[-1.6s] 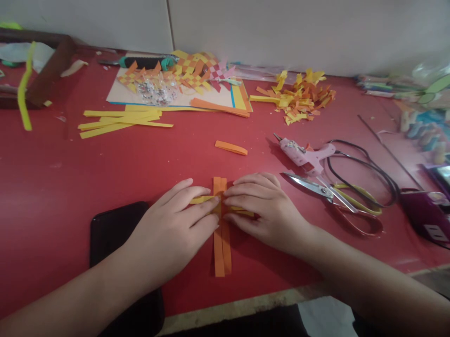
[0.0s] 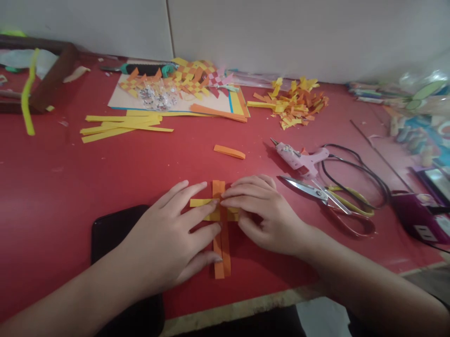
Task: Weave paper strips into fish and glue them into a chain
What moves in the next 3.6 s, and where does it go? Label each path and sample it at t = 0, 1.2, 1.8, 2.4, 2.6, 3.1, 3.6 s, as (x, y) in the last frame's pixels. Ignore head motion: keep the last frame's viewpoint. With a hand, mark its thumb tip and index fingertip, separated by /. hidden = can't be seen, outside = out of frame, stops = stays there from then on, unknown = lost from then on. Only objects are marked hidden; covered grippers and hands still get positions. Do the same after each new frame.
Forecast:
pink hot glue gun: (300, 158) (298, 205) (276, 213) (264, 206) (262, 214) (303, 162) (302, 158)
left hand: (221, 249)/(218, 227) (222, 255)/(220, 226) (220, 258)/(219, 228) stops
right hand: (245, 209)/(223, 210) (291, 211)/(287, 213) (282, 213)/(285, 217) (275, 207)/(291, 209) (273, 206)/(294, 210) (324, 159)/(302, 155) (244, 213)/(224, 211)

